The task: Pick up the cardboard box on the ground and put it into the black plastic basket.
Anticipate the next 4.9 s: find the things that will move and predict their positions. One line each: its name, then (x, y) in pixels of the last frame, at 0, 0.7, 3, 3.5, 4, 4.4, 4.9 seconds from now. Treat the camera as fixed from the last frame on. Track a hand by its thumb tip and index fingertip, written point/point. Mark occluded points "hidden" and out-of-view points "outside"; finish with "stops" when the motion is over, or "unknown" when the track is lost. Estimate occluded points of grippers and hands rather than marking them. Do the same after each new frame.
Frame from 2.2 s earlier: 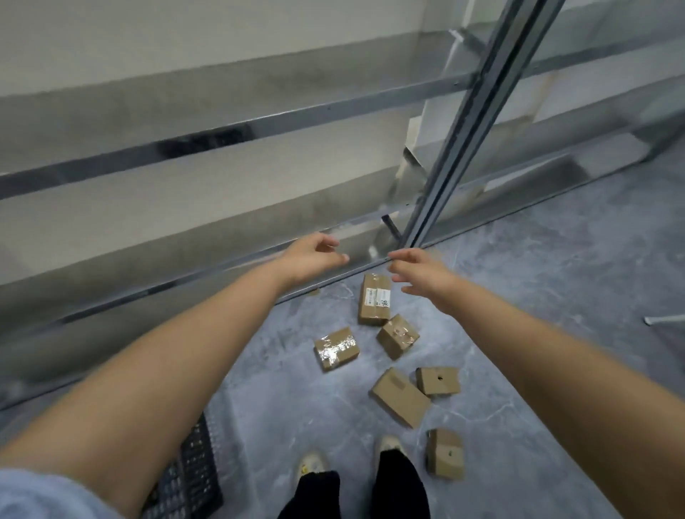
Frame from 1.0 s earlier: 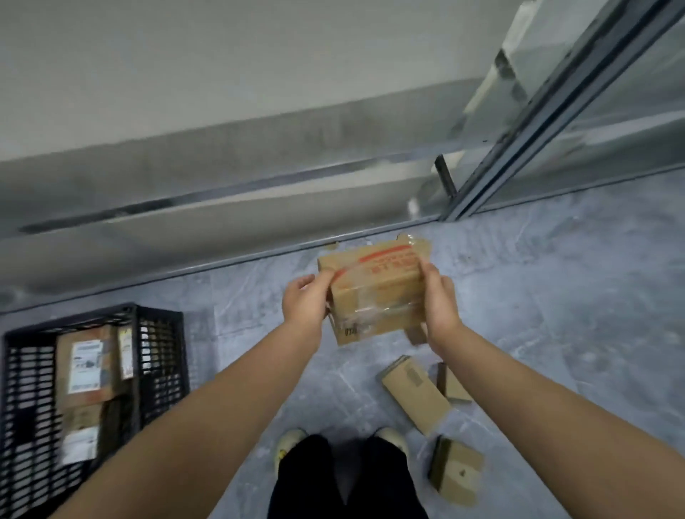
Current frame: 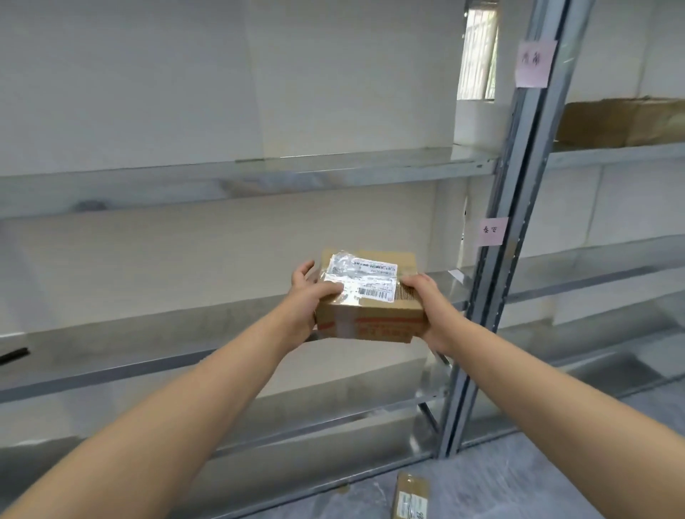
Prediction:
taped cardboard box with red print: (369, 295) (293, 300) outside outside outside outside outside
left hand: (340, 288)/(320, 263) (291, 329)/(276, 300) outside outside outside outside outside
right hand: (398, 278)/(399, 277) (333, 284)/(351, 274) unknown

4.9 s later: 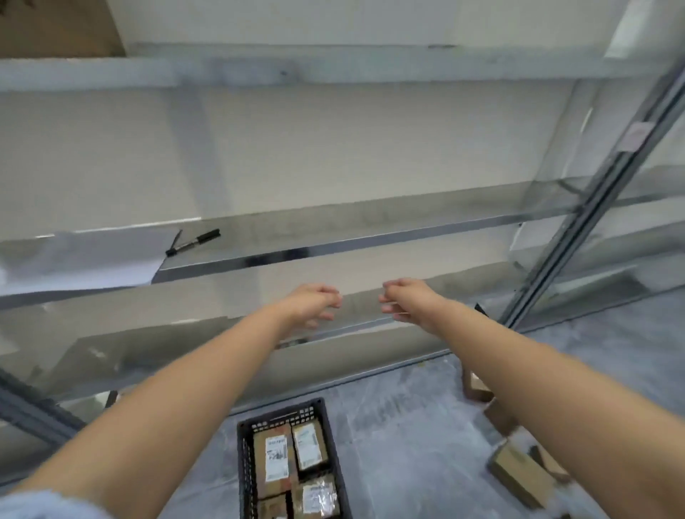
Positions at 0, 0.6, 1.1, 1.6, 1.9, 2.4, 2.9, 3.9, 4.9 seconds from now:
cardboard box with torn white label: (501, 417) (501, 417) (501, 417) (501, 417) (501, 417) (501, 417) (503, 408) (671, 239) outside
left hand: (343, 296)/(343, 293) (574, 337)/(577, 337) outside outside outside (601, 337)/(602, 336) (523, 404)/(505, 405) outside outside
right hand: (385, 290)/(380, 288) outside/(665, 376) outside outside outside (632, 348)/(621, 350) (531, 414)/(521, 406) outside outside

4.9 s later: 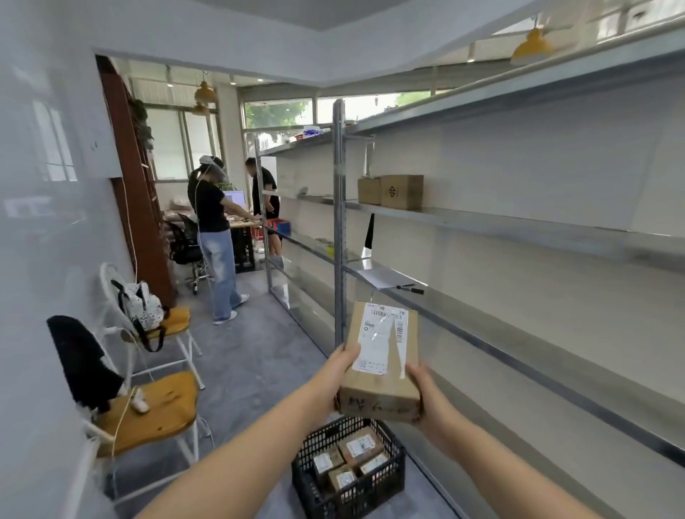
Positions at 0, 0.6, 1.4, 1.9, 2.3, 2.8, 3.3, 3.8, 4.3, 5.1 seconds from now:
cardboard box with torn white label: (381, 360) (330, 317) (338, 279) (350, 303) (357, 339) (354, 425) (319, 482) (320, 485) (320, 489) (320, 495)
left hand: (360, 344)/(366, 343) (310, 304)/(319, 303) (324, 270)/(330, 271) (342, 296)/(347, 297) (350, 331)/(353, 333) (353, 414)/(356, 406) (324, 469)/(327, 472) (326, 468)/(324, 477) (326, 471)/(326, 476) (326, 482)/(329, 480)
right hand: (403, 359)/(397, 350) (342, 311)/(347, 311) (350, 277)/(348, 279) (358, 304)/(361, 307) (360, 337)/(368, 342) (359, 423)/(365, 426) (326, 465)/(326, 468) (339, 463)/(342, 483) (339, 467)/(343, 486) (335, 481)/(332, 490)

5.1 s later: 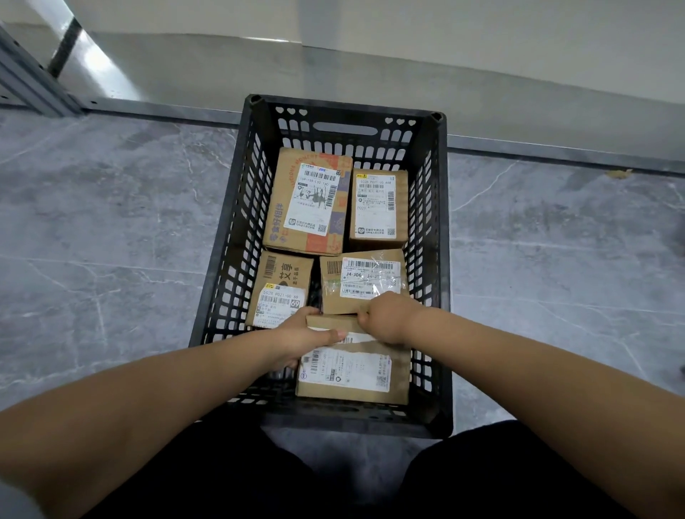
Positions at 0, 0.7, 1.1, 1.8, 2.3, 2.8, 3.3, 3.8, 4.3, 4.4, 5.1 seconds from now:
left hand: (346, 332)/(321, 313) (350, 332)/(328, 314) (342, 344)/(319, 296) (325, 343)/(317, 312) (331, 293)/(324, 285) (311, 282)/(316, 260) outside unknown
right hand: (362, 312)/(376, 331) (371, 327)/(375, 320) (376, 325)/(372, 318) (388, 299)/(373, 273) (388, 283)/(383, 251) (378, 278)/(377, 240) outside unknown

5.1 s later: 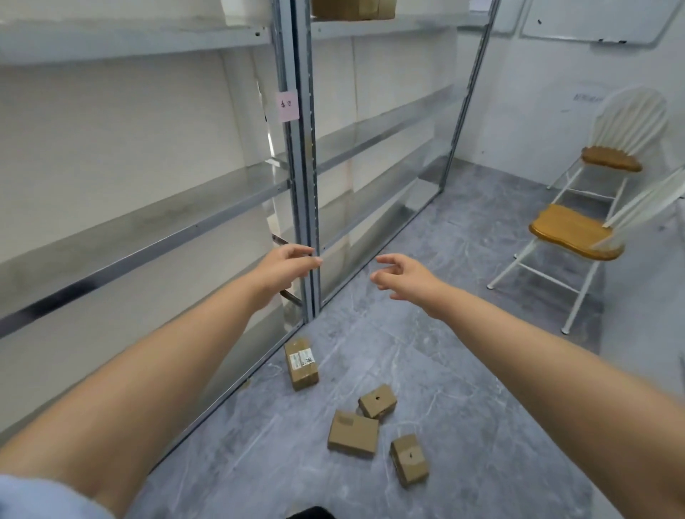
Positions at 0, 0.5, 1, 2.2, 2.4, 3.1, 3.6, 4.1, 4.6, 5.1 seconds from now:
cardboard box marked 786: (301, 363) (301, 363) (301, 363) (254, 268) (192, 218) outside outside outside outside outside
left hand: (322, 257)/(316, 250) (280, 264)/(274, 264) (294, 362)/(287, 361) (227, 253)/(216, 249) (162, 204)/(151, 203) outside outside outside outside outside
right hand: (370, 275)/(375, 259) (319, 276)/(323, 272) (316, 361)/(322, 352) (262, 251)/(261, 262) (215, 200)/(207, 214) (57, 218)/(58, 234) outside outside outside outside

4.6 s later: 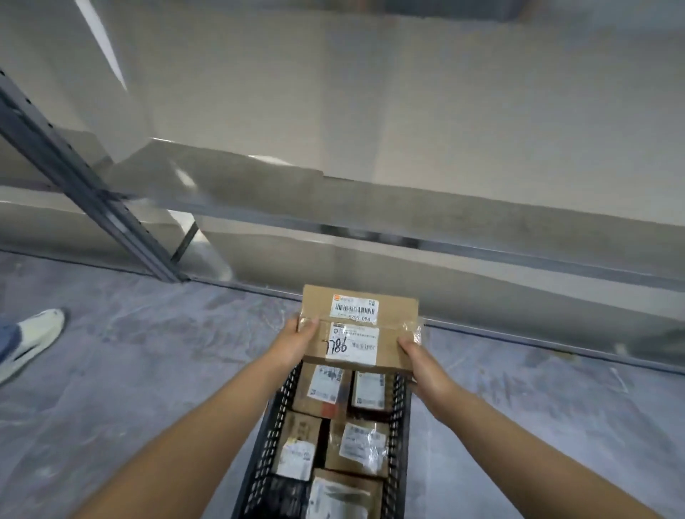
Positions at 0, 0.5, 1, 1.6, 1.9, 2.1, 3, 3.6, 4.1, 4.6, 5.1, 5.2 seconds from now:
cardboard box marked 786: (358, 327) (335, 350) (330, 352) hidden hidden hidden hidden hidden hidden hidden hidden hidden
left hand: (317, 316)/(317, 319) (306, 343)/(297, 334) (299, 324)/(297, 321) unknown
right hand: (400, 339)/(389, 346) (356, 355)/(361, 362) (380, 330)/(395, 336) unknown

